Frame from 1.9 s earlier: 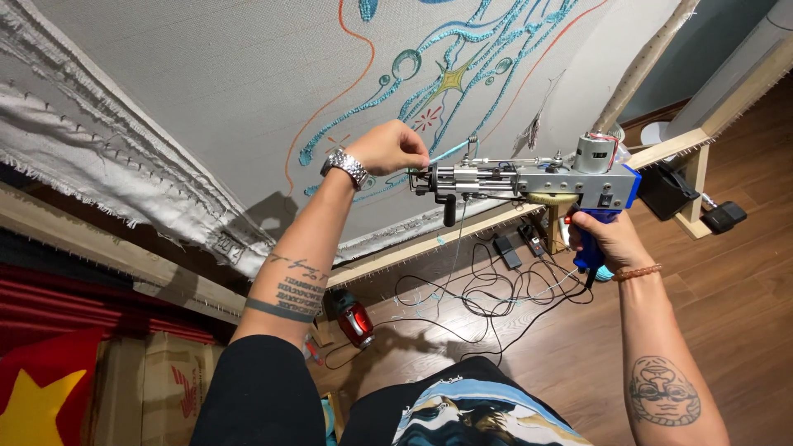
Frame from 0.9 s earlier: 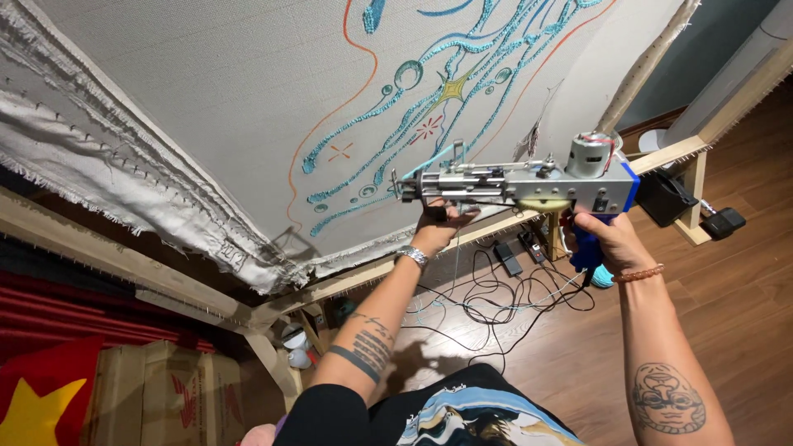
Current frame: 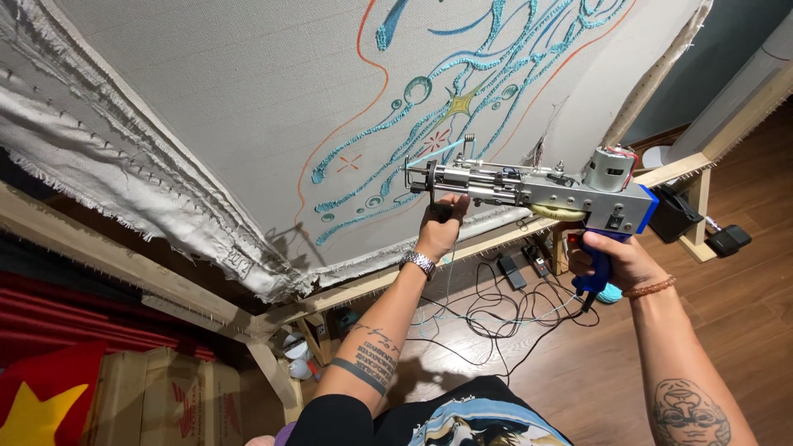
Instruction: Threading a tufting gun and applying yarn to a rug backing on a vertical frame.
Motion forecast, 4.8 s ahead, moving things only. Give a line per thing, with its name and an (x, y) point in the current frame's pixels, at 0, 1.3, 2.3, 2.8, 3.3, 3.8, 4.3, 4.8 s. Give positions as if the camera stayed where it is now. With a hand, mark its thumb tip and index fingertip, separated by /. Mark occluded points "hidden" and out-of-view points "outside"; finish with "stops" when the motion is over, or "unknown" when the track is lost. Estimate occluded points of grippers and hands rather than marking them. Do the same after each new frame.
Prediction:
silver and blue tufting gun: (555, 196) (554, 142) (562, 119) (524, 124) (521, 120) (507, 113) (472, 123) (471, 115)
light blue yarn strand: (437, 151) (429, 96) (461, 35) (428, 43) (429, 42) (422, 37) (426, 39) (434, 37)
left hand: (469, 198)/(465, 214) (468, 163)/(472, 165) (477, 126)/(474, 138) (452, 124)/(448, 144) (450, 120)/(447, 141) (442, 116)/(434, 134) (408, 102)/(392, 124) (402, 96)/(389, 114)
right hand: (588, 238)/(574, 236) (577, 189)/(569, 179) (565, 180)/(571, 181) (528, 180)/(530, 177) (526, 176)/(527, 178) (506, 171)/(512, 175) (461, 174)/(466, 176) (459, 168)/(466, 182)

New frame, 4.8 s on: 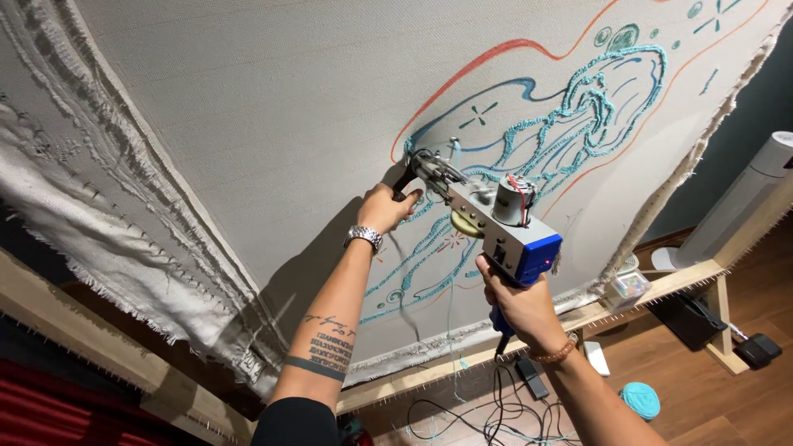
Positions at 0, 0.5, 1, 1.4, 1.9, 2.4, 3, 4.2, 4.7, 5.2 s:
silver and blue tufting gun: (486, 216) (486, 213) (493, 211) (525, 219) (572, 220) (554, 224) (544, 228) (500, 213) (499, 213) (505, 209)
light blue yarn strand: (454, 151) (452, 142) (457, 138) (446, 137) (472, 133) (464, 155) (460, 162) (455, 150) (460, 146) (464, 139)
left hand: (421, 194)/(408, 208) (420, 188)/(404, 205) (424, 184)/(405, 202) (454, 208)/(451, 200) (493, 210)/(499, 212) (483, 242)/(478, 246) (489, 240)/(483, 244) (454, 205)/(447, 213) (454, 199)/(446, 206) (457, 195)/(449, 197)
right hand: (479, 265)/(485, 277) (479, 261)/(485, 267) (485, 260)/(491, 267) (522, 271)/(527, 268) (575, 281)/(577, 273) (565, 284)/(567, 281) (558, 287)/(553, 278) (494, 265)/(494, 261) (493, 266)/(493, 262) (500, 261)/(501, 260)

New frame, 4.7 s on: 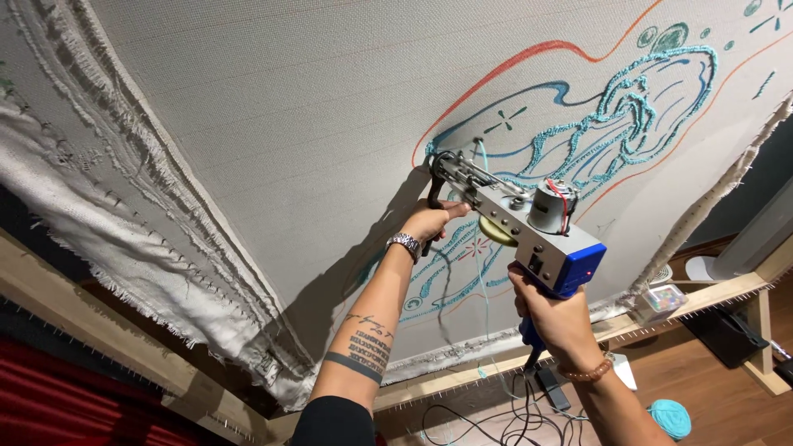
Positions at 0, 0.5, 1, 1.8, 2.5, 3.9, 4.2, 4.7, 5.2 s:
silver and blue tufting gun: (520, 222) (527, 218) (539, 214) (606, 225) (615, 233) (605, 241) (604, 240) (600, 237) (592, 233)
light blue yarn strand: (481, 151) (486, 144) (488, 140) (491, 136) (510, 145) (499, 163) (496, 165) (495, 164) (486, 163)
left hand: (473, 206)/(464, 212) (476, 201)/(467, 202) (481, 201)/(473, 201) (524, 217)/(531, 217) (443, 190)/(462, 195) (497, 256)/(510, 231) (527, 235)/(531, 236) (528, 243)/(525, 247) (525, 243)/(519, 242)
right hand: (513, 279)/(513, 274) (521, 274)/(522, 273) (533, 275)/(529, 269) (615, 295)/(602, 273) (624, 303)/(619, 288) (622, 312)/(630, 308) (623, 311)/(630, 308) (620, 307)/(621, 301) (610, 299)/(597, 287)

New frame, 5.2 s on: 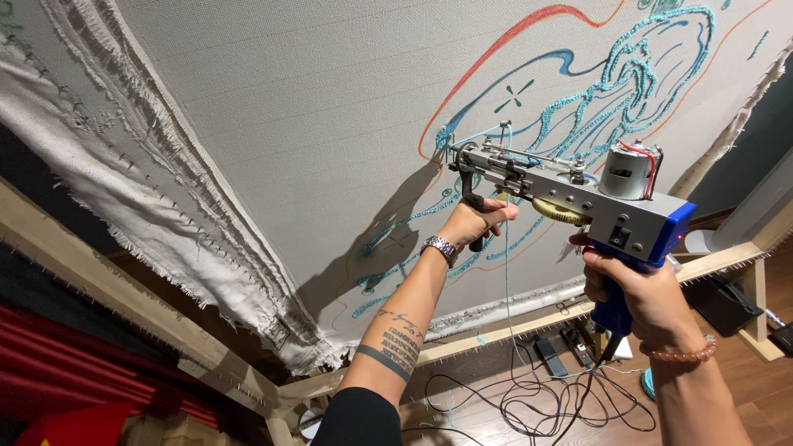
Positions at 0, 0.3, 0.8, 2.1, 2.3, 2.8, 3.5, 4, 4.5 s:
silver and blue tufting gun: (577, 199) (561, 191) (511, 197) (529, 184) (534, 187) (575, 193) (605, 196) (615, 195) (635, 201)
light blue yarn strand: (478, 134) (471, 127) (469, 124) (487, 112) (485, 111) (479, 119) (499, 114) (506, 103) (535, 110)
left hand: (516, 212)/(511, 212) (510, 200)/(507, 202) (465, 181)/(459, 187) (467, 167)/(467, 168) (472, 167)/(468, 168) (506, 189)/(513, 182) (529, 202)/(526, 202) (520, 195)/(519, 195) (439, 127)/(434, 123)
right hand: (589, 257)/(579, 247) (569, 249)/(562, 238) (509, 248)/(516, 246) (524, 239)/(522, 229) (527, 238)/(524, 230) (583, 255)/(576, 240) (611, 265)/(598, 243) (621, 263)/(603, 239) (635, 271)/(623, 249)

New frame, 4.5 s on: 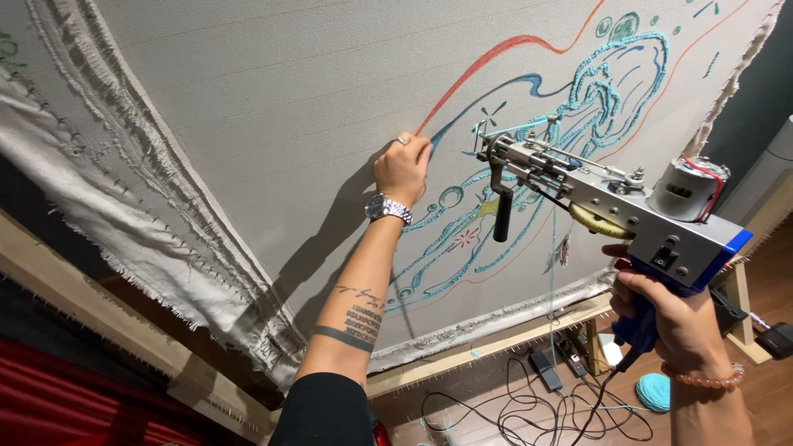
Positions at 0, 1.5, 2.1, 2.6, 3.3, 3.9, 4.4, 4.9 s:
silver and blue tufting gun: (619, 208) (602, 222) (591, 234) (594, 232) (601, 230) (590, 213) (582, 205) (566, 198)
light blue yarn strand: (520, 126) (490, 162) (473, 183) (472, 181) (475, 178) (481, 156) (480, 151) (473, 144)
left hand: (430, 145)/(425, 142) (486, 226)/(487, 208) (503, 235)/(518, 235) (504, 232)/(516, 241) (515, 243)/(522, 246) (516, 217)/(523, 224) (514, 210)/(519, 223) (502, 201)/(508, 214)
right hand: (625, 275)/(613, 254) (627, 286)/(605, 271) (623, 293)/(611, 285) (623, 289)/(613, 285) (629, 287)/(605, 273) (613, 274)/(594, 260) (603, 264)/(587, 254) (583, 255)/(568, 243)

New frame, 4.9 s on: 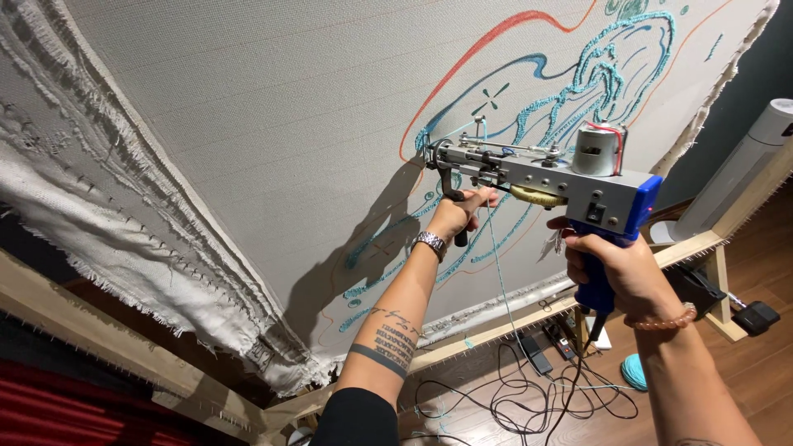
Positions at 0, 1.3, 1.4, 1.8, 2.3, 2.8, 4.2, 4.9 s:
silver and blue tufting gun: (553, 183) (570, 193) (570, 193) (550, 187) (499, 213) (502, 188) (514, 181) (601, 214)
light blue yarn strand: (458, 129) (465, 134) (465, 132) (457, 126) (446, 143) (458, 123) (471, 111) (558, 258)
left hand: (489, 188)/(495, 200) (491, 194)/(495, 205) (491, 191)/(495, 205) (484, 185)/(489, 196) (443, 189)/(438, 204) (442, 177)/(416, 192) (448, 163)/(425, 185) (532, 200)/(522, 208)
right hand: (570, 240)/(555, 229) (594, 251)/(579, 232) (593, 250)/(577, 231) (569, 239)/(562, 227) (521, 262)/(526, 241) (507, 247)/(506, 242) (519, 242)/(518, 237) (624, 278)/(607, 253)

